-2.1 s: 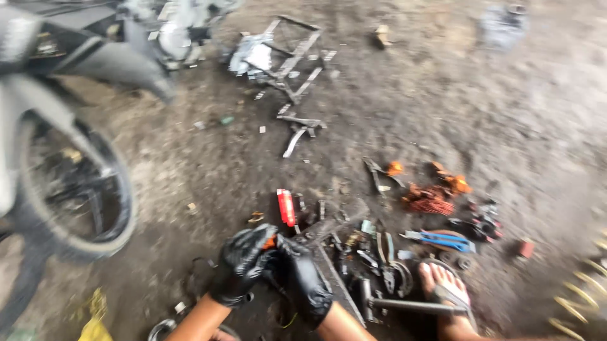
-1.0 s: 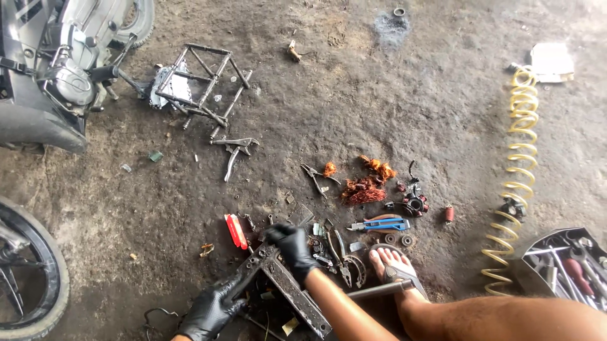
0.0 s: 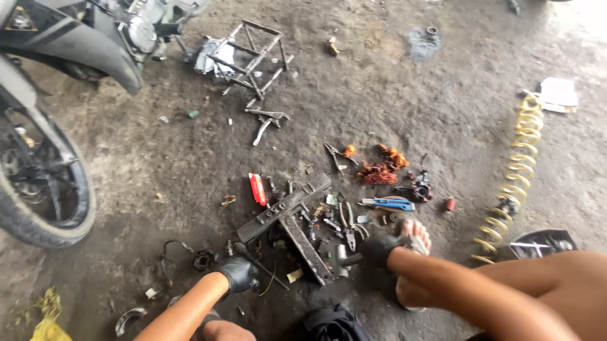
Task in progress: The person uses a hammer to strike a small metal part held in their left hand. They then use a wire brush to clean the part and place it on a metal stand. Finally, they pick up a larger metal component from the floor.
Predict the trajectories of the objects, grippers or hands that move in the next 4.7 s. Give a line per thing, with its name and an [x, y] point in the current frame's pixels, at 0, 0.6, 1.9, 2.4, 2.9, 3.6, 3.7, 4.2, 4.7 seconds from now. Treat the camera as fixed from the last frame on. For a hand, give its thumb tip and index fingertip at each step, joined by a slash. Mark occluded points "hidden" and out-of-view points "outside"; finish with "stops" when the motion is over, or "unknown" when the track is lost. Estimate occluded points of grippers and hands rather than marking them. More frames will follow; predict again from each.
steel hammer with cylindrical head: [355, 259] [384, 161] [396, 207] [397, 201] [397, 188] [385, 188] [386, 188] [389, 188] [400, 186]
left hand: [254, 284]/[252, 281] [256, 262]/[256, 259] [343, 253]/[340, 252] [283, 219]/[283, 215] [292, 278]/[288, 278] [283, 290]/[286, 287] [284, 278]/[281, 280] [297, 282]/[295, 271] [258, 270]/[251, 266]
right hand: [368, 257]/[374, 257] [364, 197]/[363, 166] [397, 244]/[398, 228] [394, 238]/[402, 238] [395, 239]/[404, 236] [396, 238]/[404, 237] [397, 237]/[405, 236] [395, 234]/[402, 234] [407, 241]/[411, 241]

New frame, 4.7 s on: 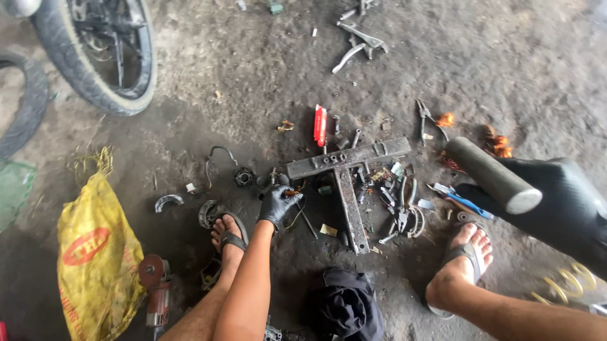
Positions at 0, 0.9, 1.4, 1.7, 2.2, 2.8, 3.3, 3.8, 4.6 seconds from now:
steel hammer with cylindrical head: [493, 176] [476, 190] [499, 241] [491, 231] [475, 213] [519, 159] [554, 175] [512, 196] [503, 280]
left hand: [299, 198]/[293, 191] [282, 166]/[278, 164] [313, 165]/[315, 161] [339, 165]/[332, 158] [331, 147]/[329, 144] [365, 202]/[370, 186] [359, 171]/[363, 157] [348, 182]/[346, 176] [354, 210]/[354, 213]
right hand: [468, 236]/[471, 237] [476, 307]/[484, 304] [458, 258]/[469, 256] unknown

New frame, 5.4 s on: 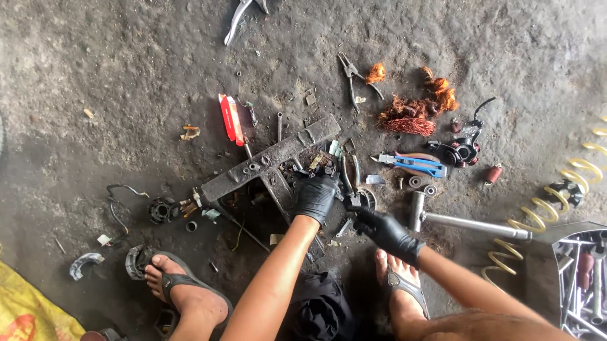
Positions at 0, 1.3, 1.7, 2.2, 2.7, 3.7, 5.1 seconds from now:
handful of small dark metal pieces: [323, 171] [340, 207] [351, 210] [364, 219] [355, 220] [376, 229] [377, 214]
left hand: [328, 179]/[337, 169] [317, 197]/[342, 187] [338, 209]/[345, 185] [308, 181]/[319, 172] [343, 214]/[345, 187] [241, 191]/[248, 183] [310, 198]/[310, 193]
right hand: [357, 224]/[351, 212] [369, 220]/[349, 210] [386, 195]/[351, 203] [385, 193]/[354, 206] [383, 193]/[342, 205] [383, 198]/[378, 219] [375, 201]/[369, 202]

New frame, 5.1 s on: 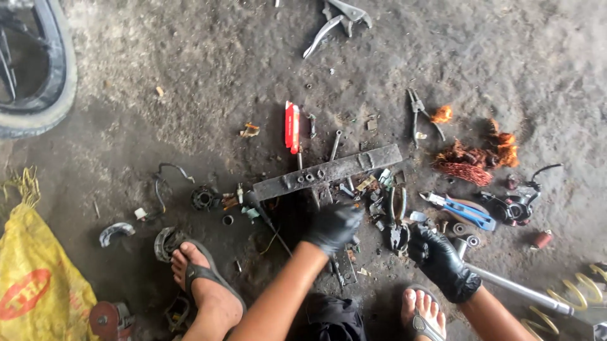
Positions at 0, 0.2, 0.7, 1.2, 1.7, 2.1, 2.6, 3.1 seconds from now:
handful of small dark metal pieces: [420, 244] [409, 243] [420, 237] [422, 250] [422, 251] [435, 259] [414, 248] [410, 235]
left hand: [359, 214]/[359, 209] [355, 199]/[357, 193] [417, 239]/[412, 218] [317, 129]/[311, 110] [372, 176]/[391, 160] [438, 249]/[427, 224] [403, 228]/[414, 226] [423, 244]/[422, 239]
right hand: [420, 230]/[413, 230] [419, 231]/[408, 227] [428, 231]/[411, 237] [440, 231]/[420, 238] [445, 235]/[420, 238] [445, 241]/[433, 248] [449, 253]/[438, 239] [409, 272]/[414, 268]

